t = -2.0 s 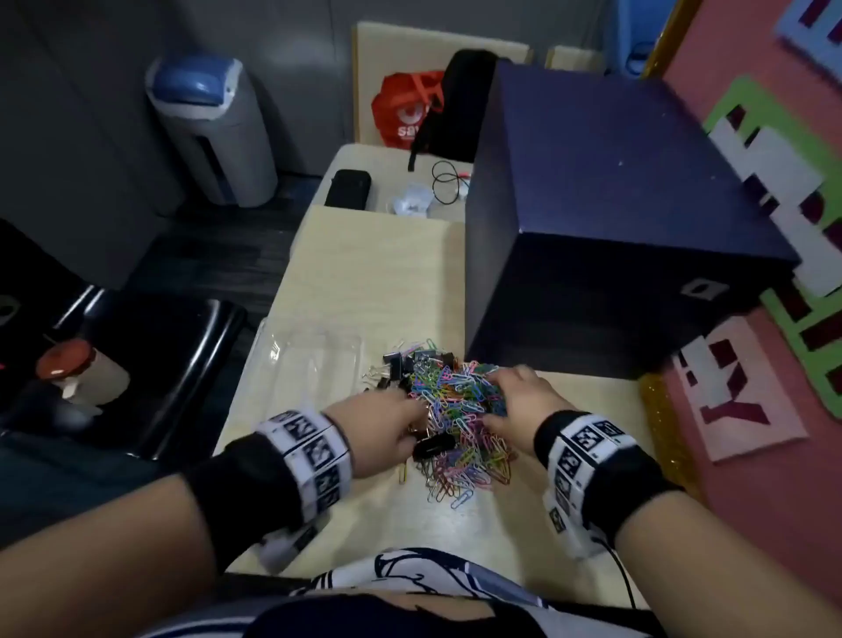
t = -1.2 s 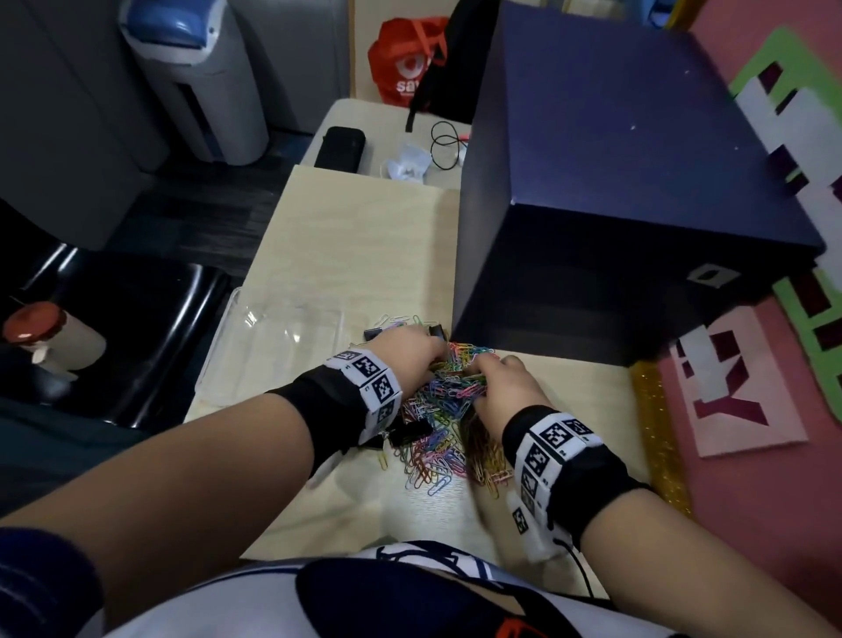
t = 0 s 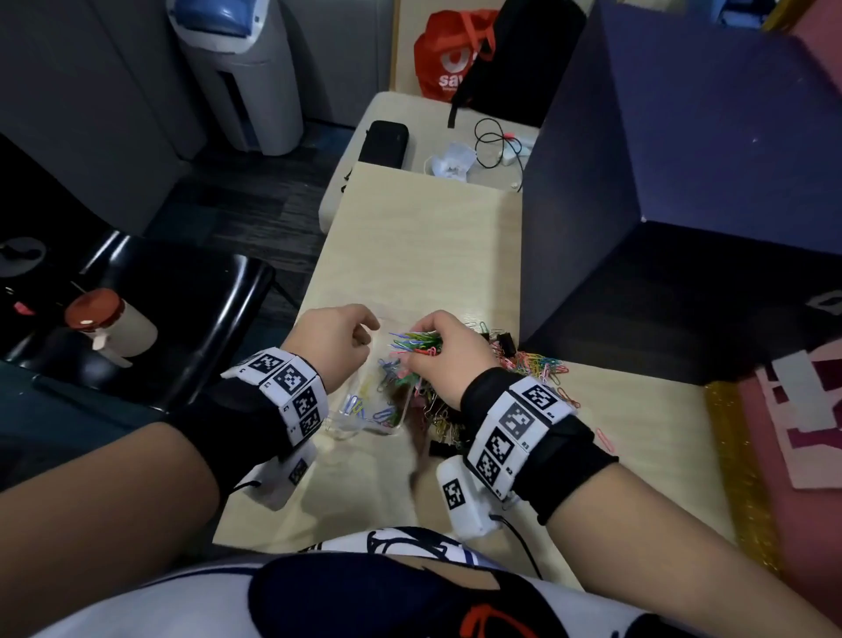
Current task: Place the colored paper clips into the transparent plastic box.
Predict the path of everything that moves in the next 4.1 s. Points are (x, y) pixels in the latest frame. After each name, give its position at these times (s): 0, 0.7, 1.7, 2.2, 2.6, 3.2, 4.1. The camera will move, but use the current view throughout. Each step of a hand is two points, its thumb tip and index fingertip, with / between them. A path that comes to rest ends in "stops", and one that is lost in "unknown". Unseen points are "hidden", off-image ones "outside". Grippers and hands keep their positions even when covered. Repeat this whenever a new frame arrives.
bunch of colored paper clips: (416, 343) (492, 418) (517, 426) (498, 365) (411, 328) (502, 424) (516, 425)
left hand: (357, 342)/(375, 327) (353, 345)/(374, 322) (489, 397)/(500, 385) (491, 352)/(483, 326) (402, 350)/(394, 323) (463, 383)/(476, 377) (495, 410)/(503, 393)
right hand: (399, 354)/(412, 337) (532, 375)/(531, 362) (553, 430)/(537, 406) (521, 378)/(523, 367) (414, 331)/(421, 316) (557, 426)/(531, 371) (544, 435)/(535, 401)

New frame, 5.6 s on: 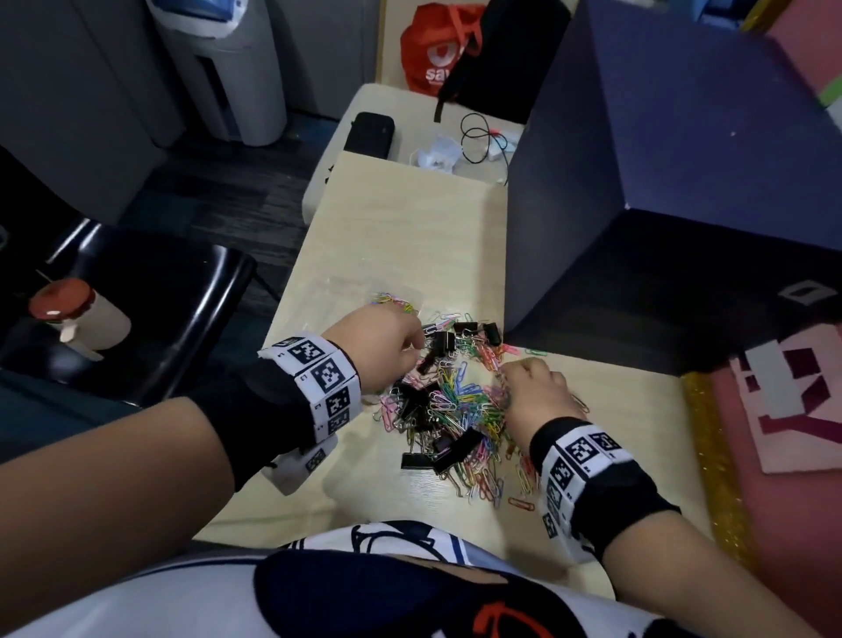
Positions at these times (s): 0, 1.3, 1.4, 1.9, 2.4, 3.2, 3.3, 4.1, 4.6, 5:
bunch of colored paper clips: (460, 408) (460, 408) (460, 408) (460, 408) (460, 408) (460, 408) (460, 408) (460, 408) (450, 427) (455, 431)
black binder clip: hidden (593, 390) (596, 393) (615, 407) stops
black binder clip: hidden hidden hidden hidden hidden (511, 375) (529, 375) (593, 398) stops
black binder clip: hidden (495, 335) (495, 335) (495, 335) (495, 335) (484, 345) (485, 346) (561, 364) stops
left hand: (417, 349)/(421, 344) (455, 457)/(456, 432) (456, 443)/(453, 435) (472, 467)/(482, 439) (457, 392)/(452, 369) (454, 368)/(466, 355) (464, 370)/(470, 354) (458, 357)/(473, 343) (458, 329)/(456, 304) (472, 335)/(449, 326)
right hand: (525, 409)/(504, 367) (585, 390)/(600, 378) (593, 395)/(607, 382) (540, 416)/(522, 394) (507, 391)/(487, 369) (503, 377)/(510, 360) (519, 375)/(530, 354) (534, 408)/(510, 380) (477, 349)/(470, 314) (495, 417)/(460, 382)

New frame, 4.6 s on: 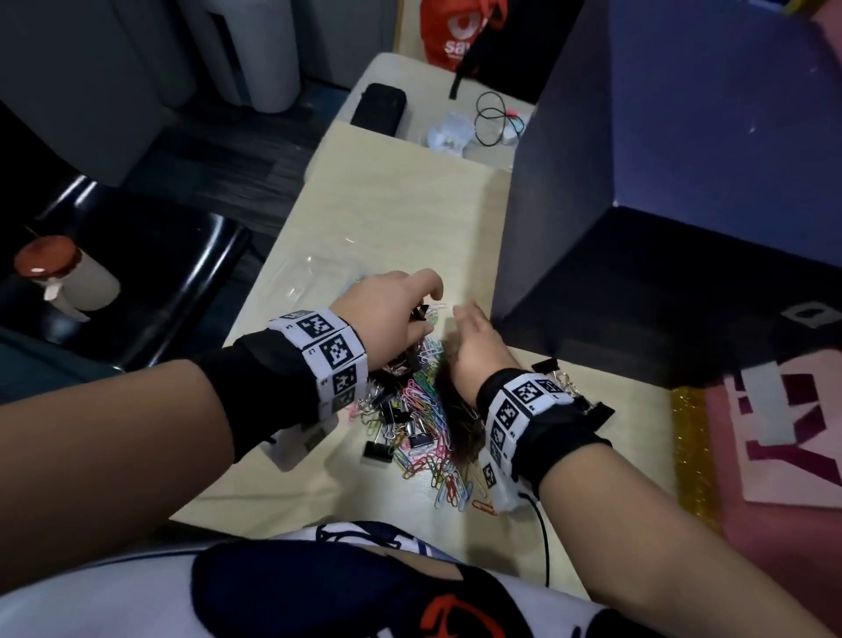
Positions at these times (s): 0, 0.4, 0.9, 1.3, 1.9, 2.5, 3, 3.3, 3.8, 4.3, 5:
bunch of colored paper clips: (424, 421) (427, 428) (452, 440) (448, 435) (449, 390) (376, 305) (367, 317) stops
black binder clip: (418, 313) (425, 320) (512, 355) stops
left hand: (434, 323)/(435, 295) (449, 330)/(428, 317) (458, 396)/(467, 371) (442, 425)/(463, 386) (463, 368)/(465, 337) (330, 306)/(340, 293) (330, 314)/(350, 285) (365, 324)/(375, 294) (395, 386)/(409, 382) (401, 387)/(414, 363) (491, 373)/(511, 342)
right hand: (457, 344)/(455, 306) (468, 417)/(436, 377) (517, 429)/(498, 386) (441, 461)/(473, 392) (494, 393)/(497, 376) (374, 299)/(391, 291) (447, 340)/(428, 344) (479, 395)/(451, 374) (462, 414)/(459, 397) (425, 441)/(430, 410) (547, 393)/(565, 375)

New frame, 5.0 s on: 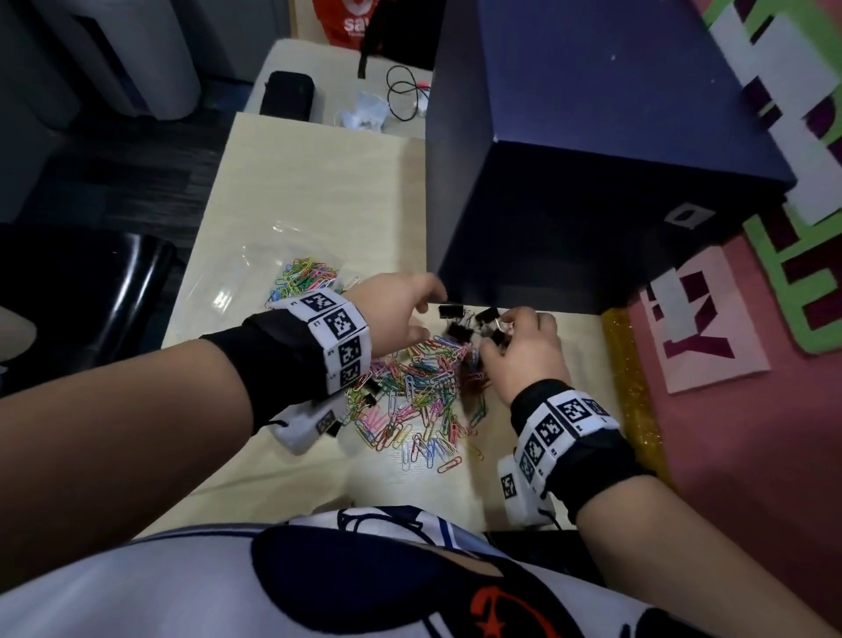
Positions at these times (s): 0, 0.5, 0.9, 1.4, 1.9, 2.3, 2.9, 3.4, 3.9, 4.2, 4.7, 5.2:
black binder clip: hidden hidden hidden hidden (416, 305) (406, 283) stops
black binder clip: hidden hidden hidden hidden hidden hidden (377, 399) (382, 390) (483, 349) (477, 347) stops
left hand: (430, 329)/(444, 296) (335, 418)/(339, 382) (331, 410)/(344, 387) (337, 405)/(350, 399) (409, 322)/(428, 296) (332, 444)/(356, 400) (330, 411)/(345, 392) (341, 347)/(350, 343) (419, 347)/(437, 330) (385, 450)/(418, 380) (383, 390)/(392, 382) (331, 307)/(327, 296)
right hand: (487, 338)/(502, 318) (381, 395)/(364, 371) (374, 389)/(375, 367) (470, 329)/(480, 314) (452, 388)/(428, 357) (448, 379)/(414, 336) (387, 390)/(379, 379) (375, 394)/(373, 373) (505, 350)/(512, 330) (476, 396)/(466, 365) (403, 426)/(417, 380) (424, 365)/(422, 354)

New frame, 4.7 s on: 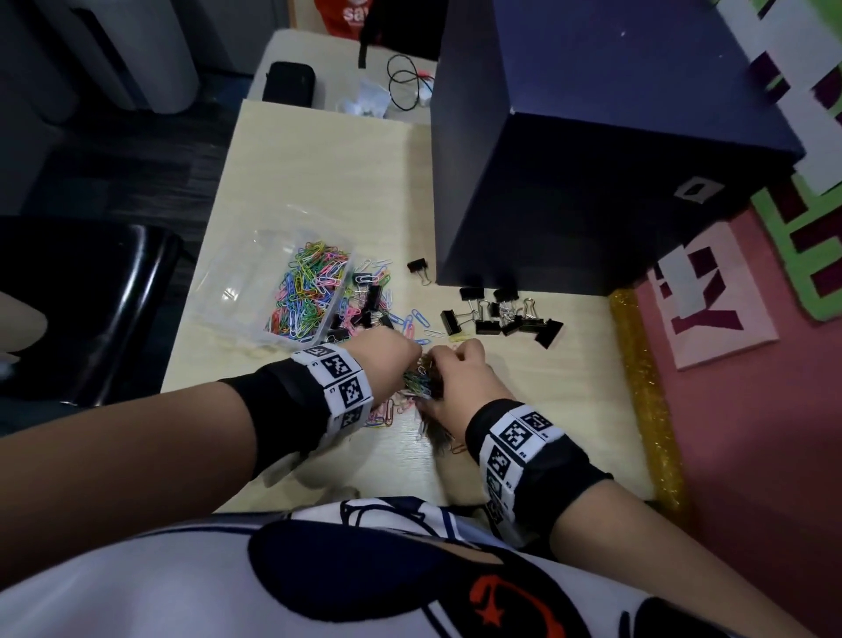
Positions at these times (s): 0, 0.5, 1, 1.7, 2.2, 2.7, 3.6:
bunch of colored paper clips: (311, 289) (311, 289) (311, 289) (311, 289) (311, 289) (311, 289) (328, 270)
left hand: (397, 369)/(405, 361) (346, 286)/(341, 276) (280, 287)/(283, 275) (359, 307)/(371, 291) (376, 419)/(419, 338) (409, 365)/(413, 344) (331, 284)/(326, 274)
right hand: (417, 403)/(430, 360) (437, 344)/(434, 334) (398, 313)/(395, 309) (431, 331)/(438, 320) (460, 458)/(479, 389) (415, 412)/(435, 349) (361, 279)/(361, 269)

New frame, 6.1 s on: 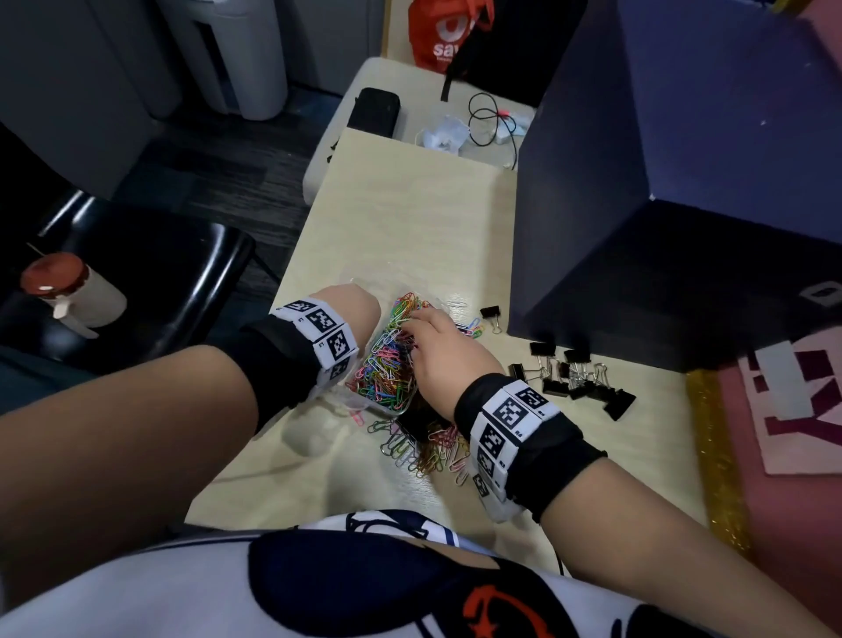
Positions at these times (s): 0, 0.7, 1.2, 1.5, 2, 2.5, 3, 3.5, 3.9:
left hand: (352, 335)/(348, 331) (378, 307)/(373, 317) (365, 330)/(358, 328) unknown
right hand: (415, 349)/(403, 322) (449, 354)/(435, 346) (441, 368)/(421, 353) (434, 369)/(415, 341) (462, 355)/(451, 339) (541, 399)/(520, 371) (525, 432)/(499, 407) (499, 501)/(515, 418) (503, 431)/(508, 394)

